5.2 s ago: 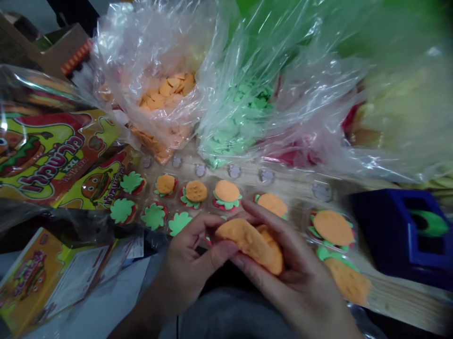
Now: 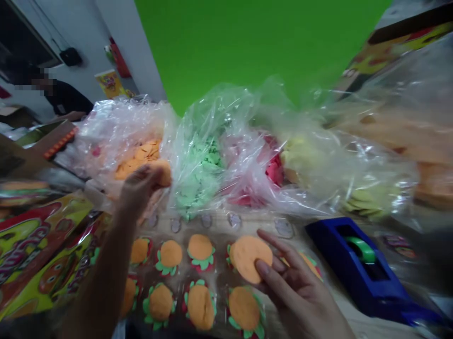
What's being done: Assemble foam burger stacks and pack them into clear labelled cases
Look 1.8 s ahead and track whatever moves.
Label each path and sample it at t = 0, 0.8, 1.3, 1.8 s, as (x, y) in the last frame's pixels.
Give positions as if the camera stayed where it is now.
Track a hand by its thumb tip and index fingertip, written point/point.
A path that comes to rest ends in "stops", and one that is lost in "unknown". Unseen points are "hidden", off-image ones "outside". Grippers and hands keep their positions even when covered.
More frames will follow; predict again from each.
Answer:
handful of orange foam buns: (251, 257) (218, 304) (213, 309) (207, 313)
orange foam bun: (161, 174) (97, 262) (101, 258) (91, 265)
left hand: (167, 176)/(167, 179) (90, 257)/(89, 253) (92, 255)/(96, 248) (116, 266)/(122, 259)
right hand: (258, 255)/(252, 234) (218, 298)/(213, 286) unknown

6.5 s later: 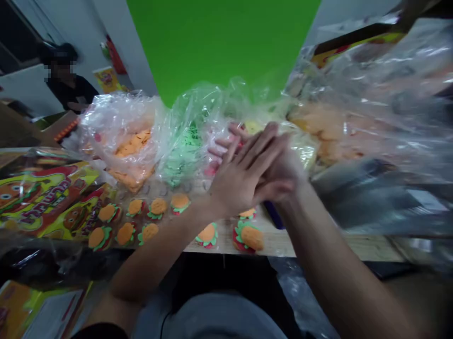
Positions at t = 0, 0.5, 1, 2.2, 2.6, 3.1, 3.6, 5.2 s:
foam burger in clear case: (249, 236) (249, 236) (254, 238) (255, 239) (253, 238) (245, 244) (285, 276) (240, 202)
left hand: (269, 154)/(272, 119) (254, 216)/(252, 197) (264, 253)/(253, 223) (263, 247)/(253, 227) (239, 181)/(235, 178) (240, 180)/(242, 178) (234, 166)/(232, 164) (448, 284)/(427, 274)
right hand: (316, 104)/(241, 118) (295, 249)/(283, 244) (271, 251)/(266, 254) (274, 254)/(264, 239) (269, 239)/(260, 236) (255, 253)/(250, 241) (304, 293)/(294, 276) (353, 239)/(318, 206)

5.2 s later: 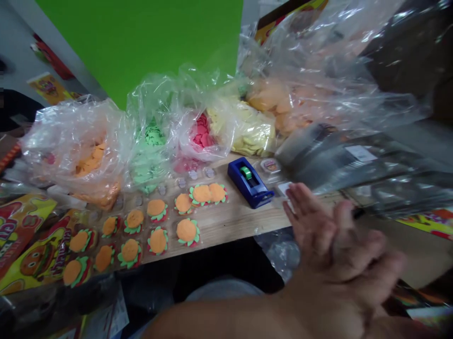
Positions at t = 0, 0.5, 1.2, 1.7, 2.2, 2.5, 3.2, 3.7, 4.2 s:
foam burger in clear case: (202, 194) (202, 194) (202, 194) (202, 194) (244, 242) (274, 246) (271, 265) (256, 262) (265, 263)
left hand: (363, 237)/(353, 229) outside (211, 207)/(204, 175) (208, 212)/(213, 179) (243, 251)/(250, 226) (276, 273)/(258, 220) (281, 282)/(268, 248) (253, 264)/(255, 247) (260, 260)/(262, 241)
right hand: (299, 210)/(273, 183) outside/(387, 233) (311, 260)/(302, 258) (226, 214)/(217, 215) (257, 216)/(236, 219) (296, 225)/(259, 224) (291, 240)/(261, 236) (279, 242)/(251, 239) (279, 244)/(251, 240)

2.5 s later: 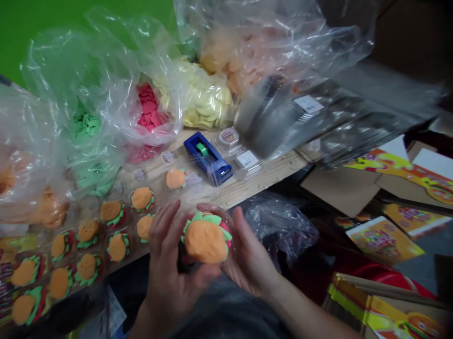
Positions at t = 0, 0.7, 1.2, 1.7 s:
foam burger in clear case: (207, 240) (204, 264) (200, 256) (209, 255)
left hand: (216, 266)/(190, 212) (227, 269)/(211, 237) (206, 253)/(205, 236) (212, 247)/(211, 228)
right hand: (235, 206)/(203, 211) (229, 225)/(200, 228) (221, 228)/(196, 230) (222, 229)/(200, 229)

